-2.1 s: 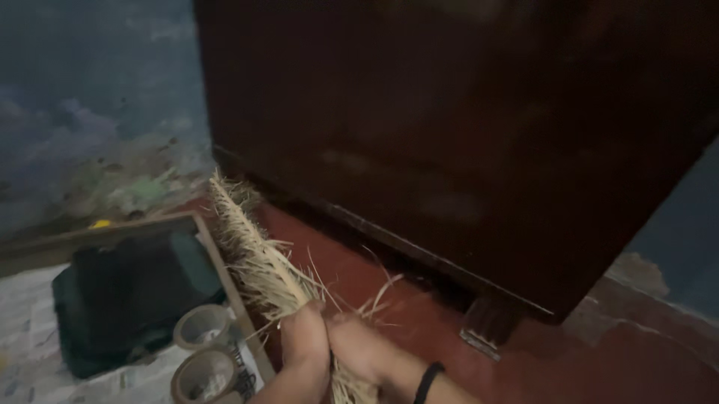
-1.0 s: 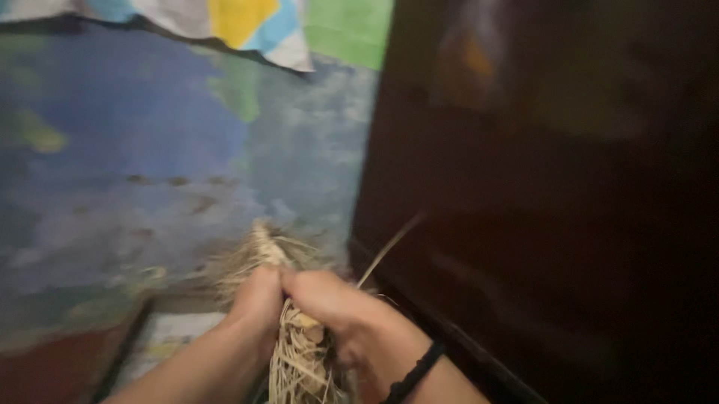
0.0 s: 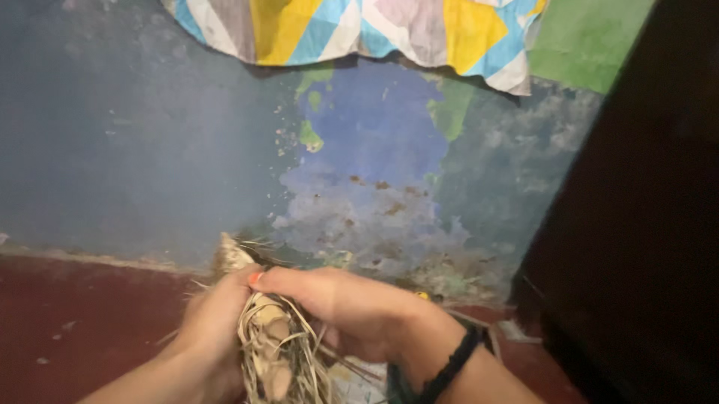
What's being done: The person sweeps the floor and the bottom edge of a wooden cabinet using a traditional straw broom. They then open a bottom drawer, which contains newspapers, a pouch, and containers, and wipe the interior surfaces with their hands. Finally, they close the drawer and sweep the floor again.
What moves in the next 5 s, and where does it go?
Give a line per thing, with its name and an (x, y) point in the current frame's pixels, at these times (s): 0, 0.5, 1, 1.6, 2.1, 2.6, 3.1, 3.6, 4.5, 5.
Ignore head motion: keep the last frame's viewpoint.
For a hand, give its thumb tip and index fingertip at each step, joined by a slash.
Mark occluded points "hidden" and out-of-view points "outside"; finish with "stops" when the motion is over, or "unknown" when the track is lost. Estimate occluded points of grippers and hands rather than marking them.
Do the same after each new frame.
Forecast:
straw broom: (238, 267) (86, 281) (0, 381) outside (101, 397) (163, 395) stops
newspaper-lined wooden drawer: (371, 382) (371, 382) (371, 382) (371, 382) (371, 382) (371, 382) (371, 382) (408, 391) outside outside
left hand: (261, 268)/(280, 278) (175, 282)/(133, 311) (134, 357)/(91, 395) outside outside outside outside outside outside outside
right hand: (260, 272)/(251, 318) (225, 319)/(202, 298) (202, 350)/(185, 343) (234, 375)/(216, 376) (281, 390)/(265, 388) outside outside outside outside outside

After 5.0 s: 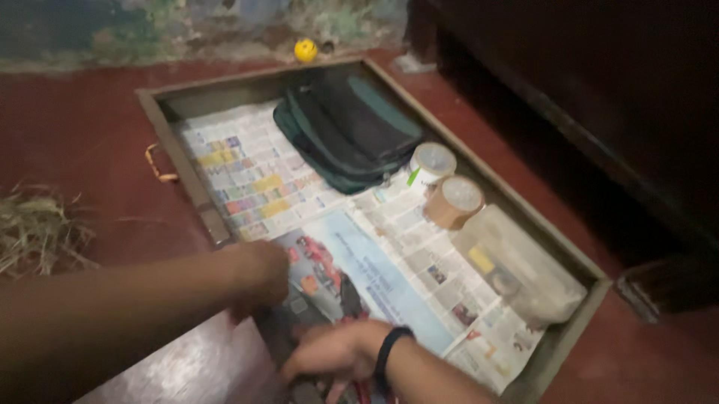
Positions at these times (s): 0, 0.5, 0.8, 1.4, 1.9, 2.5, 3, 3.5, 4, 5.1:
newspaper-lined wooden drawer: (365, 230) (339, 233) (339, 233) (339, 233) (339, 233) (339, 233) (339, 233) (339, 233) (339, 233) (353, 222)
left hand: (225, 320)/(245, 302) (294, 234)/(291, 223) (306, 183)/(302, 174) (372, 171)/(361, 150) (414, 213)/(404, 175) (392, 194)/(391, 166) (365, 201)/(386, 171) (310, 153)/(327, 111) (274, 122)/(286, 80) (264, 91)/(259, 102)
right hand: (282, 380)/(283, 358) (321, 245)/(331, 228) (351, 202)/(359, 186) (408, 184)/(421, 174) (472, 242)/(492, 237) (410, 207)/(429, 197) (423, 224)/(453, 212) (362, 197)/(392, 184) (313, 132)/(337, 121) (303, 138)/(328, 123)

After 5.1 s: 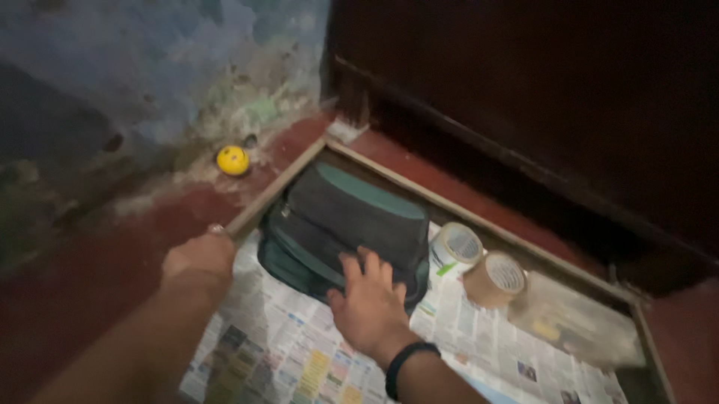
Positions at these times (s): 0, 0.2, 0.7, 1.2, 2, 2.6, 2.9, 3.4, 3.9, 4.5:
newspaper-lined wooden drawer: (393, 331) (409, 326) (385, 300) (349, 273) (361, 290) (374, 303) (363, 312) (368, 304) (369, 303) (369, 293)
left hand: (220, 237)/(212, 248) (238, 239)/(234, 232) (235, 217)/(232, 203) (248, 204)/(242, 201) (252, 188)/(257, 184) (258, 187)/(259, 179) (254, 185)/(256, 177) (253, 186)/(254, 174) (261, 189)/(260, 177) (258, 194)/(259, 178)
right hand: (331, 298)/(344, 257) (331, 291)/(340, 247) (376, 232)/(382, 191) (304, 191)/(313, 166) (270, 167)/(266, 162) (269, 163)/(262, 160) (274, 174)/(268, 161) (271, 178)/(272, 158) (277, 181)/(289, 164) (269, 178)/(280, 163)

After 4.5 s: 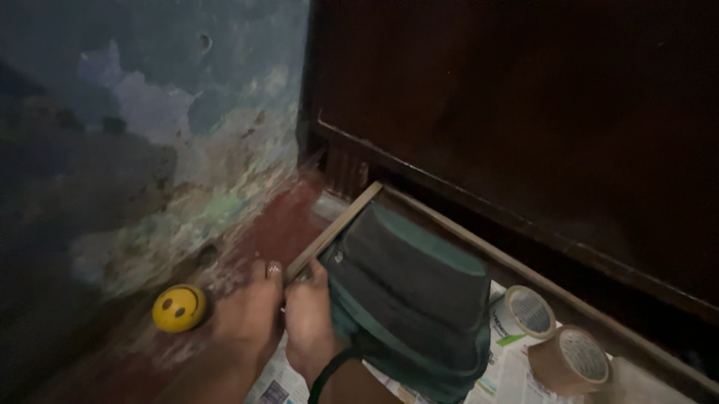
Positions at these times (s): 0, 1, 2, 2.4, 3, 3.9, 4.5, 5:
newspaper-lined wooden drawer: (416, 376) (400, 381) (400, 381) (400, 381) (400, 381) (475, 372) (507, 372) (528, 393)
left hand: (275, 301)/(275, 278) (450, 319)/(448, 272) outside outside outside outside outside outside
right hand: (288, 285)/(299, 255) (478, 305)/(458, 259) outside outside outside outside outside outside

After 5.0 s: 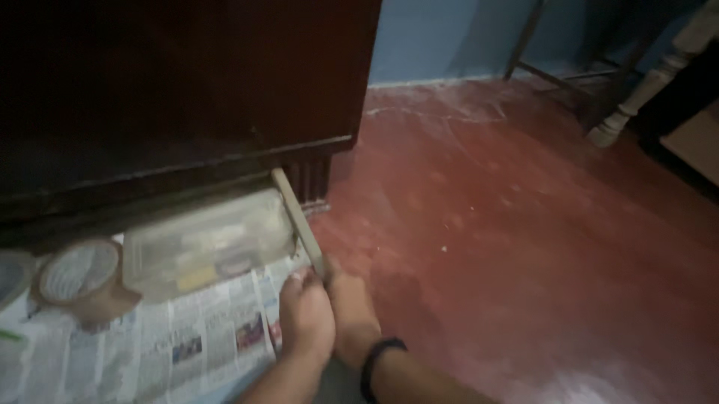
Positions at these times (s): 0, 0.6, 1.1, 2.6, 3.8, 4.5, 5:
newspaper-lined wooden drawer: (112, 342) (177, 326) (168, 331) outside outside outside outside
left hand: (310, 274)/(317, 271) (319, 271)/(327, 272) (314, 272)/(330, 281) outside outside outside outside
right hand: (315, 281)/(320, 268) (328, 287)/(331, 277) (333, 293)/(339, 272) outside outside outside outside

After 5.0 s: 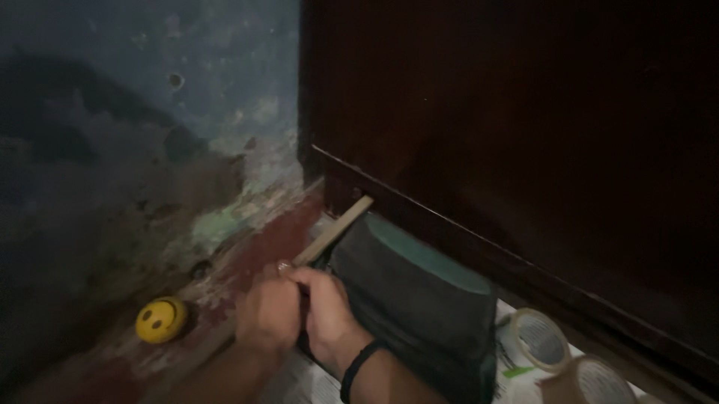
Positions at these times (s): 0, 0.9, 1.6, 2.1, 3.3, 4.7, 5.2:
newspaper-lined wooden drawer: (433, 370) (450, 378) (457, 387) (459, 392) outside outside outside
left hand: (288, 289)/(285, 281) (343, 251)/(340, 223) (360, 265)/(358, 231) (360, 277)/(360, 224) (362, 286)/(357, 233) (331, 330)/(319, 278) (265, 361)/(250, 295)
right hand: (298, 272)/(282, 274) (356, 228)/(335, 228) (389, 255)/(371, 256) (398, 252)/(385, 257) (400, 258)/(390, 259) (425, 359)/(422, 330) (402, 388)/(404, 362)

